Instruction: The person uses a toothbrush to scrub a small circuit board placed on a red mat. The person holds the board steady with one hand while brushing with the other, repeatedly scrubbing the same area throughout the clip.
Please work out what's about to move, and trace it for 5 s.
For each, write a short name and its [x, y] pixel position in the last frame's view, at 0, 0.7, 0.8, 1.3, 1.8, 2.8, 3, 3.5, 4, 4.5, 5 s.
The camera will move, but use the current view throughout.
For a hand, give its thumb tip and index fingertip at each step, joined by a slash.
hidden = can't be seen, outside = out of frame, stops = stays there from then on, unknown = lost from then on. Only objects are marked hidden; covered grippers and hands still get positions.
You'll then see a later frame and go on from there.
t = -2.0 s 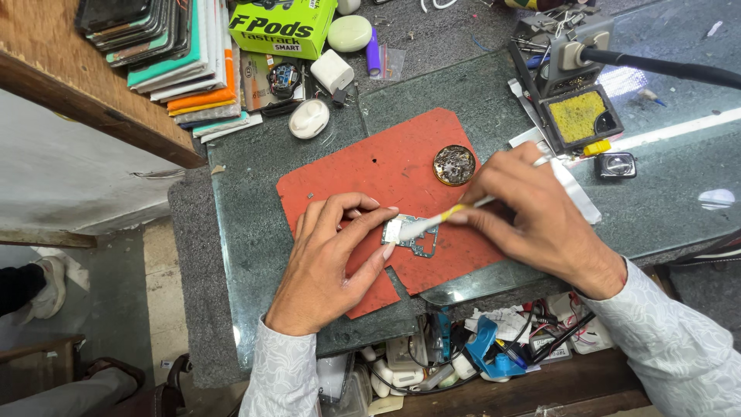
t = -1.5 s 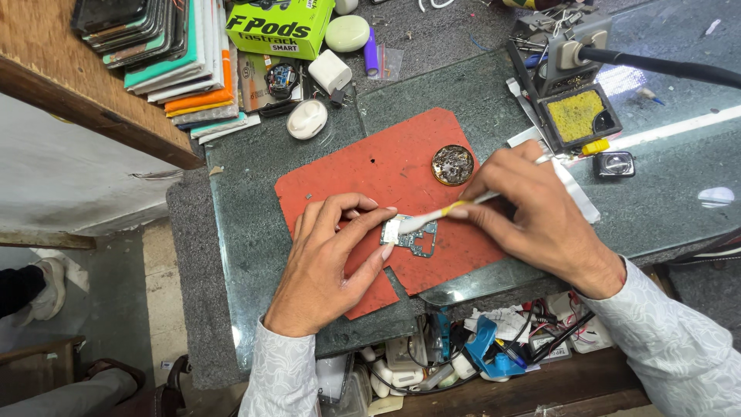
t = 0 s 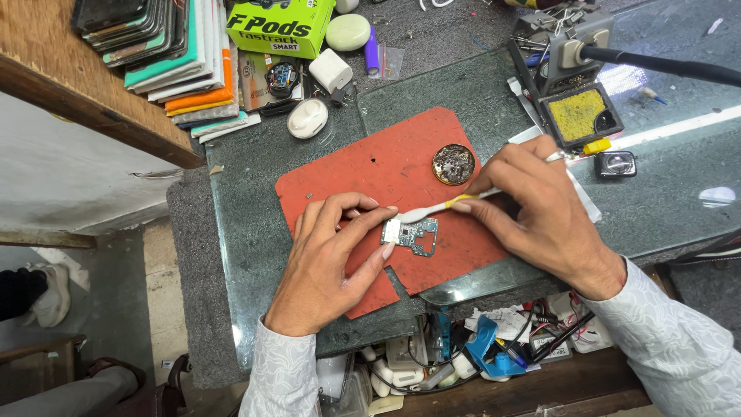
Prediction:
white and yellow toothbrush: [460, 200] [453, 217] [454, 212] [456, 209] [458, 203] [454, 215] [459, 202] [455, 210] [453, 219] [459, 201] [458, 201]

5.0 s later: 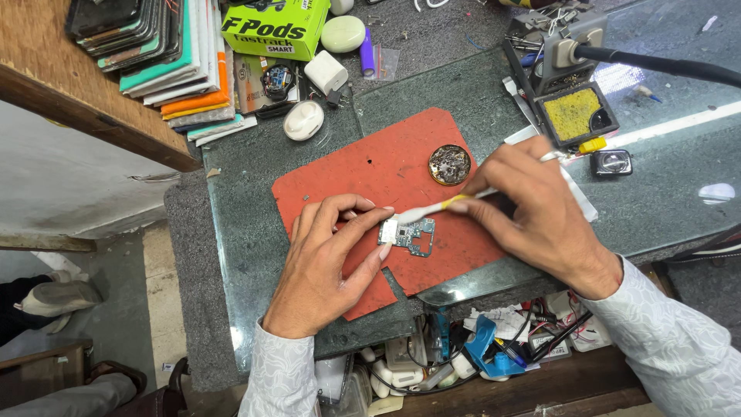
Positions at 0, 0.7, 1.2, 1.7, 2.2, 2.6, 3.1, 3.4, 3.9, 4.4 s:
white and yellow toothbrush: [456, 200] [451, 217] [452, 216] [460, 195] [451, 214] [457, 201] [455, 206] [465, 194] [472, 187] [457, 207]
small circuit board: [406, 234] [407, 233] [407, 233] [408, 235] [407, 234] [406, 236] [407, 237] [408, 236] [389, 230] [387, 235]
left hand: [386, 255]/[387, 213] [387, 255]/[388, 213] [387, 255]/[388, 214] [387, 256]/[388, 214] [388, 256]/[388, 214] [387, 255]/[386, 214] [386, 255]/[387, 213] [390, 257]/[388, 210] [397, 258]/[377, 230] [400, 274]/[381, 205]
right hand: [454, 217]/[470, 202] [453, 227]/[469, 210] [453, 225]/[467, 209] [458, 208]/[475, 193] [453, 228]/[467, 209] [458, 216]/[471, 199] [456, 221]/[468, 203] [464, 202]/[484, 189] [473, 192]/[489, 182] [459, 216]/[475, 205]

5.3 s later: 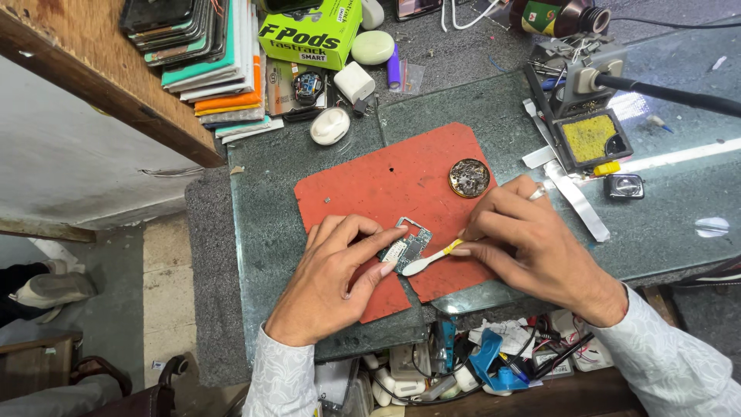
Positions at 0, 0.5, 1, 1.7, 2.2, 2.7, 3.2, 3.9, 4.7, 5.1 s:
white and yellow toothbrush: [456, 243] [465, 223] [464, 220] [453, 243] [463, 221] [464, 219] [452, 237] [452, 240] [460, 222] [451, 240]
right hand: [465, 248]/[475, 236] [468, 234]/[482, 224] [464, 236]/[478, 225] [458, 247]/[471, 235] [463, 230]/[476, 219] [463, 230]/[479, 219] [457, 242]/[470, 228] [456, 249]/[468, 233] [463, 233]/[478, 223] [458, 245]/[470, 232]

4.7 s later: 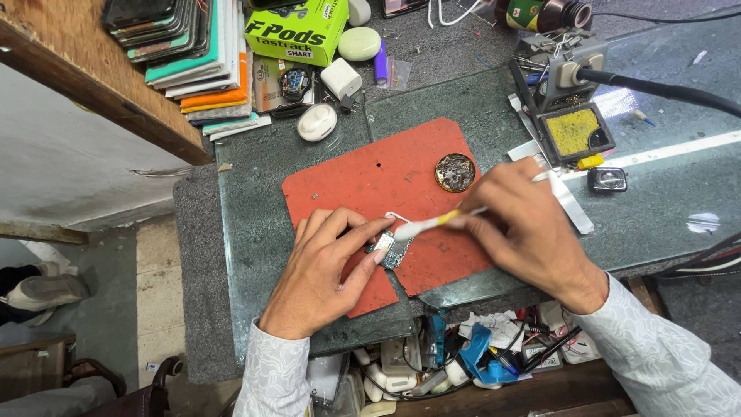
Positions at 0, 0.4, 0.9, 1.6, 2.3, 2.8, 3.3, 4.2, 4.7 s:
white and yellow toothbrush: [453, 214] [444, 232] [447, 229] [458, 213] [449, 234] [456, 217] [461, 211] [453, 225] [457, 216]

